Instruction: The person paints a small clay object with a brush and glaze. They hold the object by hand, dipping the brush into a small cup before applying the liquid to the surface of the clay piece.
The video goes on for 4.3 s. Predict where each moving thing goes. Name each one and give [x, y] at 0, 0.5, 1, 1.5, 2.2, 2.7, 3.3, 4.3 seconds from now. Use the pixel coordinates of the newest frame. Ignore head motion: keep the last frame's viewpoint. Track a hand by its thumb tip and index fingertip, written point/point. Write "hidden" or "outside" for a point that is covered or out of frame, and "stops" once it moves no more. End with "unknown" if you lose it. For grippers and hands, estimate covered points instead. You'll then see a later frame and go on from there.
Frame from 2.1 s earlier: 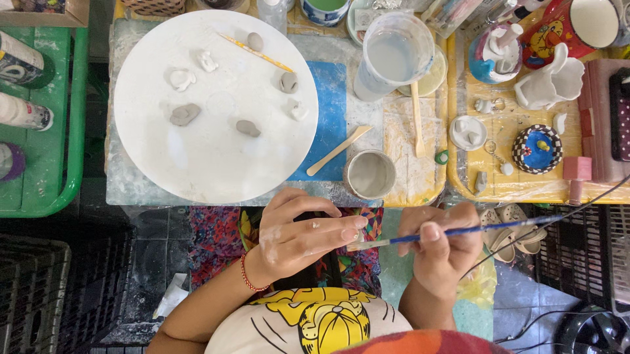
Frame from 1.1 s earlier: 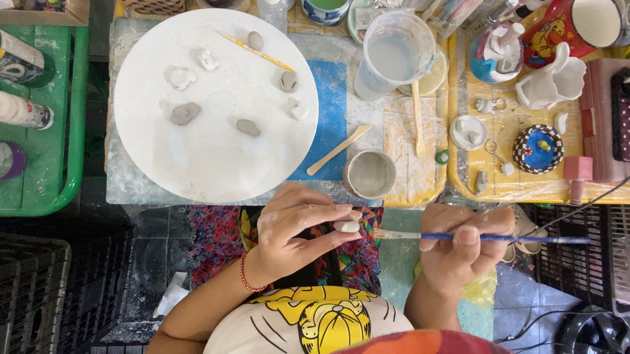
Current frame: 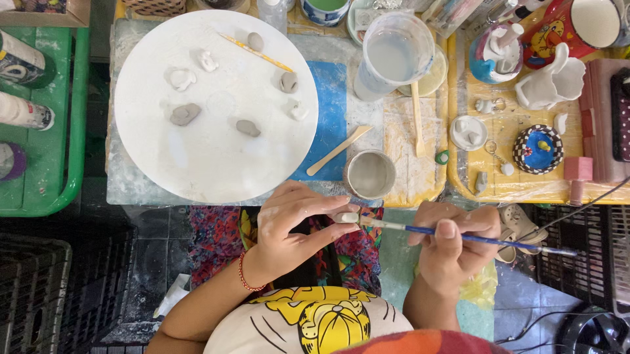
blue-handled paintbrush: [467, 237] [476, 235] [465, 235] [454, 242] [421, 266] [444, 254] [447, 257] [441, 257]
small square grey clay piece: [346, 217] [349, 218] [346, 213] [339, 219] [339, 226] [349, 233] [350, 241] [345, 249]
left hand: [352, 227]/[342, 200] [354, 231]/[349, 201] [347, 224]/[341, 196] [342, 231]/[343, 215] [345, 241]/[342, 223] [348, 247]/[350, 224] [353, 247]/[356, 232] [343, 256]/[349, 240]
right hand: [446, 222]/[456, 226] [438, 214]/[448, 229] [436, 216]/[445, 226] [457, 243]/[464, 233] [425, 270]/[430, 255] [436, 248]/[435, 239] [429, 248]/[430, 241] [427, 255]/[427, 245]

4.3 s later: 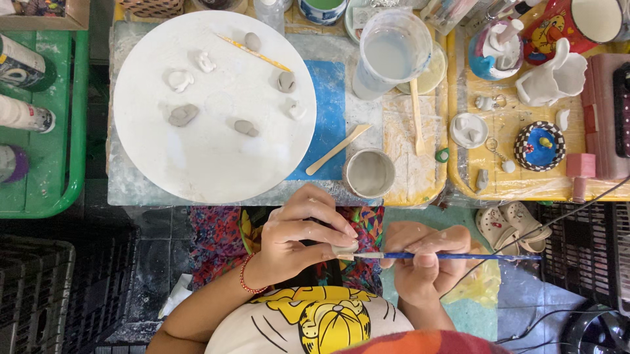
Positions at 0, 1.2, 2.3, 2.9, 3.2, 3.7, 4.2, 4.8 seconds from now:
blue-handled paintbrush: [441, 257] [469, 260] [457, 242] [458, 239] [440, 230] [405, 228] [414, 238] [422, 255]
small square grey clay piece: [345, 249] [345, 236] [345, 229] [346, 227] [348, 224] [346, 229] [350, 228] [342, 216]
left hand: [342, 256]/[348, 240] [345, 241]/[348, 227] [346, 235]/[339, 213] [349, 233]/[342, 208] [351, 235]/[345, 202] [349, 242]/[341, 227] [349, 240]/[353, 208] [345, 220]/[342, 203]
right hand: [426, 255]/[427, 245] [449, 252]/[456, 242] [441, 236]/[445, 227] [442, 233]/[444, 224] [445, 247]/[434, 226] [356, 240]/[390, 237] [352, 239]/[399, 248] [442, 287]/[397, 247]

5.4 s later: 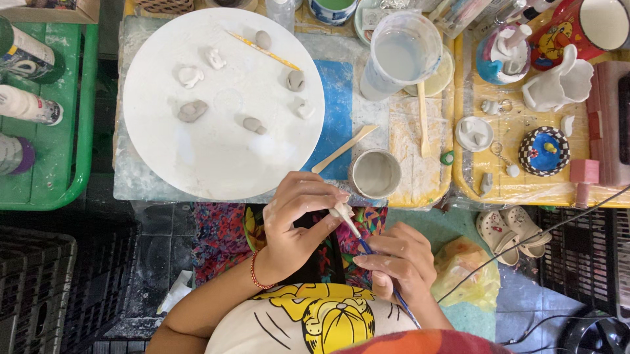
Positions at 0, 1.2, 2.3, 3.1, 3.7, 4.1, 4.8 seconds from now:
blue-handled paintbrush: [377, 264] [369, 273] [361, 266] [379, 266] [382, 260] [464, 223] [467, 226]
left hand: [345, 212]/[336, 202] [332, 205]/[338, 193] [339, 206]/[335, 192] [335, 202]/[334, 193] [340, 201]/[339, 192] [345, 210]/[347, 199] [353, 218]/[347, 196]
right hand: [374, 271]/[369, 254] [342, 279]/[358, 255] [333, 270]/[359, 255] [363, 262]/[380, 253] [380, 253]/[414, 259] [447, 200]/[448, 210] [462, 206]/[453, 214]

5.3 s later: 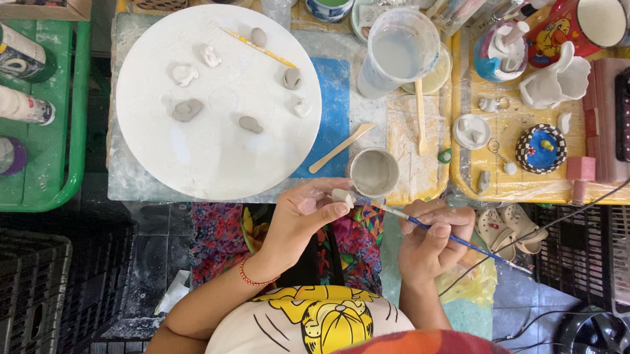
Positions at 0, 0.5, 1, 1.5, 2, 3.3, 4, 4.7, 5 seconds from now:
blue-handled paintbrush: [451, 237] [448, 243] [432, 255] [469, 257] [461, 257] [403, 220] [412, 225] [382, 225] [438, 222]
small square grey clay piece: [343, 197] [341, 201] [342, 214] [345, 212] [345, 210] [350, 210] [356, 226] [330, 224] [327, 211]
left hand: [344, 208]/[350, 186] [343, 212]/[342, 194] [344, 227]/[343, 210] [346, 225]/[347, 207] [346, 222]/[347, 208] [349, 221]/[353, 207] [333, 214]/[372, 223] [303, 155]/[376, 161] [303, 146]/[369, 132]
right hand: [444, 227]/[438, 220] [437, 241]/[438, 228] [414, 250]/[420, 236] [461, 247]/[457, 236] [439, 243]/[439, 238] [344, 219]/[386, 221] [355, 240]/[402, 231] [336, 241]/[373, 229] [451, 244]/[398, 209]

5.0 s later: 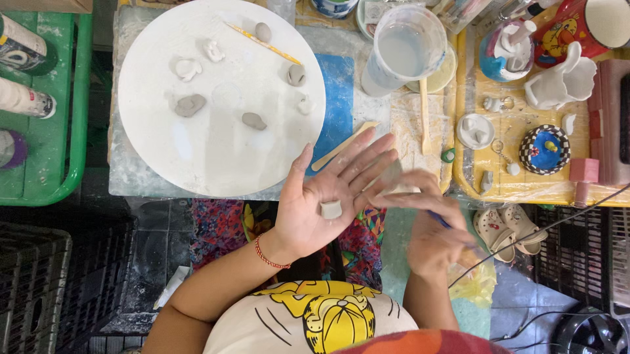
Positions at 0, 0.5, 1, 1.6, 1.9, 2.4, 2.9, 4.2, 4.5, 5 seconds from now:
blue-handled paintbrush: [443, 222] [418, 215] [419, 219] [405, 228] [426, 230] [425, 235] [416, 232] [411, 242] [443, 245] [430, 235]
left hand: [308, 143]/[375, 130] [311, 149]/[377, 138] [310, 150]/[373, 138] [310, 150]/[370, 135] [309, 149]/[367, 135] [310, 153]/[370, 141] [312, 161]/[373, 150] [311, 160]/[374, 154] [310, 159]/[373, 153] [312, 163]/[376, 160]
right hand: [457, 244]/[402, 208] [386, 209]/[396, 210] [381, 211]/[396, 211] [362, 223]/[377, 220] [381, 221]/[396, 216] [374, 223]/[387, 223] [368, 221]/[382, 221] [362, 229]/[374, 228] [385, 222]/[402, 221] [376, 218]/[392, 219]

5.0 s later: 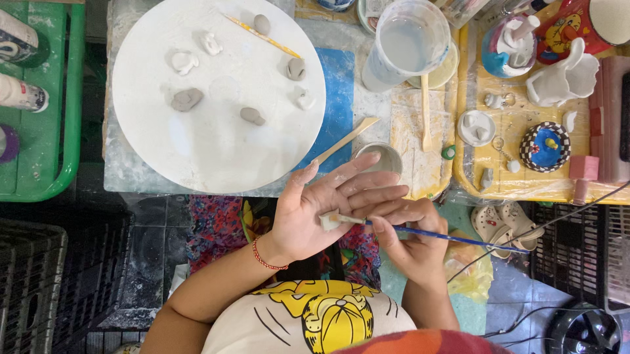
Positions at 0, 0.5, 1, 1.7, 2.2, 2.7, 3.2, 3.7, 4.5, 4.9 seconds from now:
blue-handled paintbrush: [431, 234] [439, 243] [440, 247] [432, 250] [437, 256] [412, 262] [431, 245] [417, 246] [385, 249] [373, 224]
left hand: [312, 161]/[377, 159] [314, 157]/[379, 155] [314, 163]/[382, 165] [315, 157]/[380, 155] [312, 155]/[375, 153] [307, 158]/[363, 151] [330, 172]/[370, 158] [327, 172]/[378, 168] [314, 153]/[379, 150] [310, 152]/[378, 148]
right hand: [377, 217]/[393, 218] [388, 225]/[401, 226] [395, 222]/[413, 223] [373, 234]/[391, 232] [380, 232]/[398, 234] [359, 240]/[382, 239] [374, 228]/[390, 228] [359, 232]/[377, 230] [354, 265]/[361, 248] [334, 236]/[368, 239]

